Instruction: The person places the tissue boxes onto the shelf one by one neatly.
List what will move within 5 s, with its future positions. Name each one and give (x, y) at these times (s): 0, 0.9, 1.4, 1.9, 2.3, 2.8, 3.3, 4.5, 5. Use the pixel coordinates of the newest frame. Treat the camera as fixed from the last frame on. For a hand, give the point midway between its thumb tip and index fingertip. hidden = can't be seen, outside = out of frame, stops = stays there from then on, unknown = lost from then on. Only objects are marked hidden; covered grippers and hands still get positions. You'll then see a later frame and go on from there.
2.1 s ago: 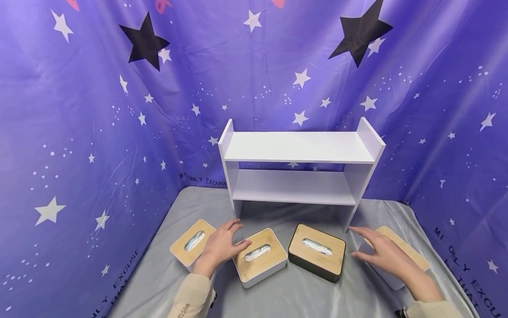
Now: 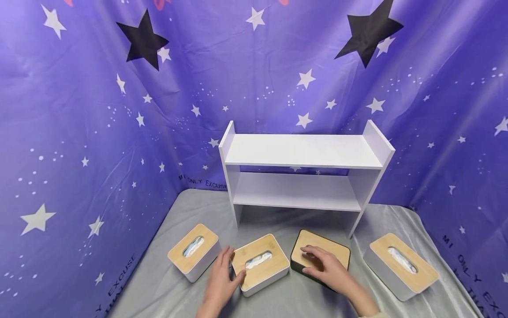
shallow white tissue box with wooden lid: (260, 264) (259, 264) (260, 262) (261, 260) (261, 260) (260, 258) (260, 258) (266, 237) (270, 226)
left hand: (243, 261) (241, 270) (239, 265) (240, 257) (240, 258) (243, 267) (241, 267) (245, 247) (248, 235)
right hand: (305, 261) (291, 261) (287, 262) (289, 266) (291, 265) (288, 271) (287, 272) (298, 251) (303, 240)

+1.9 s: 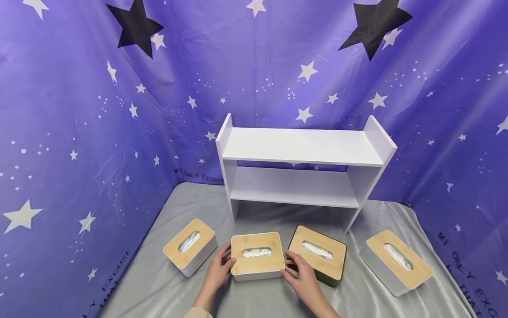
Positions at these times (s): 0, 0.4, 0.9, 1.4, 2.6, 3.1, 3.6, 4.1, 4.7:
shallow white tissue box with wooden lid: (258, 256) (257, 256) (257, 254) (257, 254) (264, 234) (268, 223) (270, 212) (272, 207) (270, 201)
left hand: (237, 253) (237, 254) (239, 263) (238, 263) (242, 244) (246, 232) (248, 218) (250, 212) (249, 206)
right hand: (286, 263) (288, 262) (285, 267) (283, 268) (295, 248) (301, 238) (302, 225) (303, 221) (301, 217)

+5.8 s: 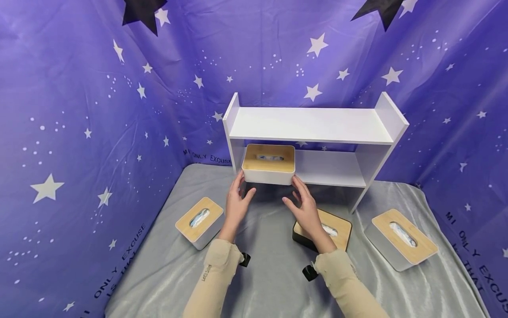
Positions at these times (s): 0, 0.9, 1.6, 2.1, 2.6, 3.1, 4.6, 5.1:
dark green tissue box with wooden lid: (322, 232) (322, 232) (322, 232) (322, 232) (322, 232) (324, 234) (322, 234) (324, 216)
left hand: (252, 179) (255, 178) (277, 200) (295, 214) (303, 221) (305, 225) (303, 233) (302, 217)
right hand: (292, 187) (286, 183) (299, 198) (314, 209) (335, 219) (349, 230) (349, 242) (354, 223)

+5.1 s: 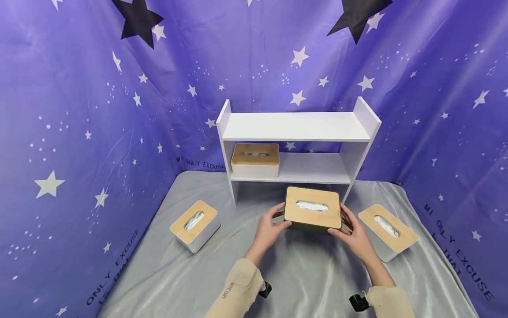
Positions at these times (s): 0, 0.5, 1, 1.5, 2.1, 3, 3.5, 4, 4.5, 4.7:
dark green tissue box with wooden lid: (313, 210) (315, 192) (315, 186) (314, 179) (316, 172) (315, 164) stops
left hand: (292, 213) (293, 196) (294, 187) (295, 177) (299, 169) (300, 163) (300, 164) (296, 172) (289, 182) (291, 187)
right hand: (340, 216) (344, 197) (343, 189) (342, 181) (343, 172) (342, 163) (343, 165) (342, 181) (341, 194) (345, 200)

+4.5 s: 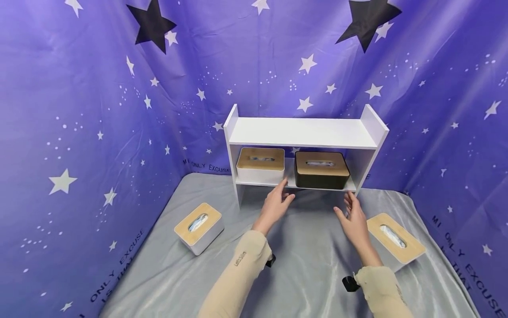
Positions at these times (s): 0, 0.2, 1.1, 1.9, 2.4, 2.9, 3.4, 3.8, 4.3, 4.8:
large white tissue box with wooden lid: (391, 242) (391, 242) (391, 242) (391, 242) (390, 241) (378, 240) (364, 237) (357, 230) (352, 218) (344, 196)
left hand: (294, 187) (296, 192) (328, 206) (356, 223) (352, 227) (351, 229) (347, 228) (340, 222) (333, 212) (322, 194)
right hand: (347, 200) (351, 206) (394, 228) (424, 251) (413, 252) (405, 250) (392, 244) (385, 236) (379, 225) (375, 203)

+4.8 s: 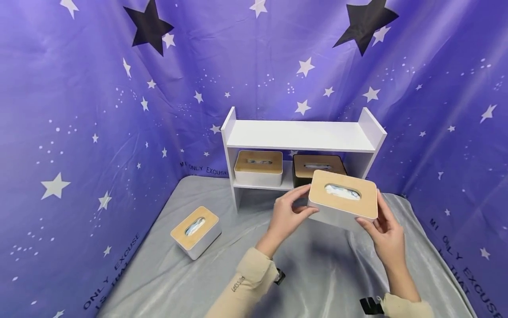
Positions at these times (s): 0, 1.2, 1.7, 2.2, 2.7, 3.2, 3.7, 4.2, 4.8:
large white tissue box with wooden lid: (342, 200) (273, 122) (267, 123) stops
small white tissue box with wooden lid: (196, 232) (196, 232) (196, 232) (196, 232) (196, 232) (196, 232) (196, 232) (198, 220) (218, 212)
left hand: (320, 197) (251, 122) (246, 118) (239, 121) (197, 171) (173, 215) (177, 237) (186, 240) (202, 229)
right hand: (373, 206) (299, 114) (291, 113) (290, 119) (281, 154) (237, 197) (223, 216) (224, 223) (241, 219)

